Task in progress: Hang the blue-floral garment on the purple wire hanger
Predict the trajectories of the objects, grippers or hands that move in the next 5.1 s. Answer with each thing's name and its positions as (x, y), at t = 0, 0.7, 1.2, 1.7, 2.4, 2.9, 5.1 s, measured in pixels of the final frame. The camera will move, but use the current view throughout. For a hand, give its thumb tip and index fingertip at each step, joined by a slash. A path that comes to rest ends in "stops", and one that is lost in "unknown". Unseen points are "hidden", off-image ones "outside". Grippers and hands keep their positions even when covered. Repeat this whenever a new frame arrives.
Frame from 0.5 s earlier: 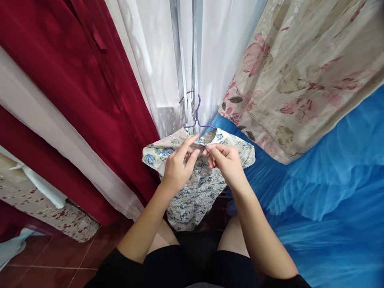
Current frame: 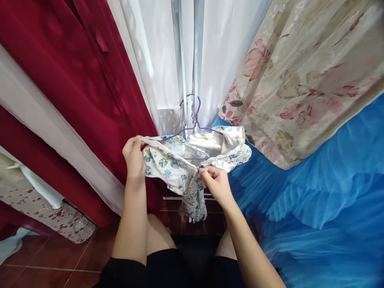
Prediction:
blue-floral garment: (193, 168) (222, 179) (205, 214) (198, 210) (184, 178) (185, 176) (191, 179)
left hand: (142, 137)/(143, 142) (193, 175)/(195, 177) (207, 188)/(212, 189) (178, 215)/(171, 216) (153, 151)/(153, 152) (150, 152)/(150, 154) (141, 155)/(145, 155)
right hand: (199, 169)/(199, 180) (239, 184)/(237, 185) (206, 212)/(202, 220) (225, 201)/(221, 190) (208, 155)/(206, 149) (213, 157)/(211, 159) (251, 156)/(230, 158)

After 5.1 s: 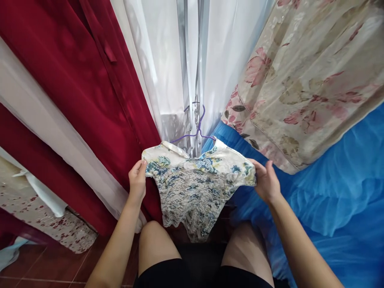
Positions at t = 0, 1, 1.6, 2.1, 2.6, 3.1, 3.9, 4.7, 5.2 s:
blue-floral garment: (197, 184) hidden hidden (181, 184) (185, 186) (192, 179) (193, 177) (195, 174) (214, 213)
purple wire hanger: (199, 136) hidden hidden (188, 139) stops

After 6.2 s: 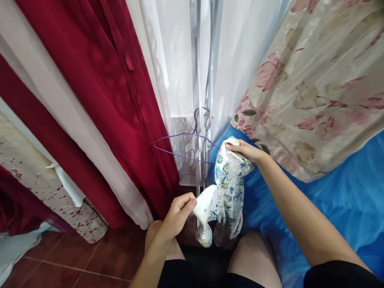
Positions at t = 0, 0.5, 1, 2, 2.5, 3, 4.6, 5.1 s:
blue-floral garment: (227, 190) (204, 182) (201, 184) (171, 246) (167, 234) (212, 188) (207, 191) (210, 187)
purple wire hanger: (195, 140) (195, 140) (195, 140) (161, 191) (181, 182) (221, 129) (211, 145) (211, 145)
left hand: (197, 199)/(191, 211) (156, 170)/(159, 169) (161, 142)/(161, 139) (196, 154)/(198, 163) (235, 163)/(237, 171) (160, 175)/(176, 169) unknown
right hand: (227, 147)/(227, 150) (227, 151)/(220, 147) (237, 156)/(231, 159) (216, 180)/(209, 172) (236, 188)/(238, 202) (284, 150)/(280, 155) (209, 202)/(211, 206) (211, 210)/(211, 217)

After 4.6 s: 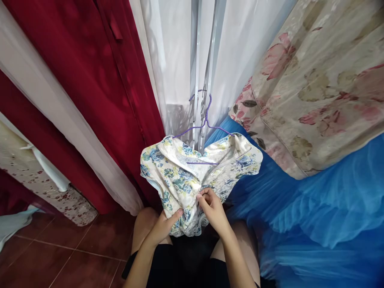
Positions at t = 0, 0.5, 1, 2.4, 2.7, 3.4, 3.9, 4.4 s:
blue-floral garment: (197, 182) (200, 179) (201, 171) (209, 180) (231, 201) (256, 208) (217, 175) (200, 167)
right hand: (198, 194)/(200, 197) (199, 202)/(199, 208) (208, 147)/(210, 156) (214, 193)/(216, 201) (203, 209)/(201, 200) (277, 212)/(279, 212) (240, 136)/(241, 137) (239, 141)/(239, 139)

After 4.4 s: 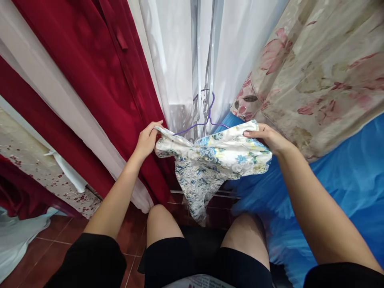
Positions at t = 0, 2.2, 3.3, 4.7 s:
blue-floral garment: (207, 162) (189, 178) (191, 164) (193, 170)
left hand: (157, 128)/(164, 126) (162, 198)/(180, 190) (198, 199)/(195, 193) (192, 146)/(192, 147)
right hand: (242, 135)/(242, 132) (205, 197)/(205, 204) (198, 180)/(199, 186) (197, 148)/(202, 156)

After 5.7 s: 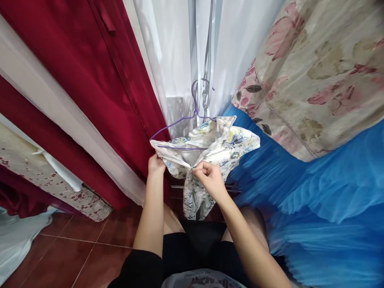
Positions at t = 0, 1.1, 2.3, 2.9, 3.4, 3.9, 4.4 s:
blue-floral garment: (201, 160) (234, 198) (199, 160) (205, 158) (156, 221) (206, 161) (204, 163)
purple wire hanger: (196, 123) (196, 123) (196, 123) (183, 105) (155, 161) (225, 101) (211, 110)
right hand: (193, 171)/(199, 177) (256, 179)/(260, 180) (225, 131)/(218, 125) (249, 107)/(239, 119) (217, 162)/(213, 166) (286, 129)/(277, 135) (279, 133)/(273, 138)

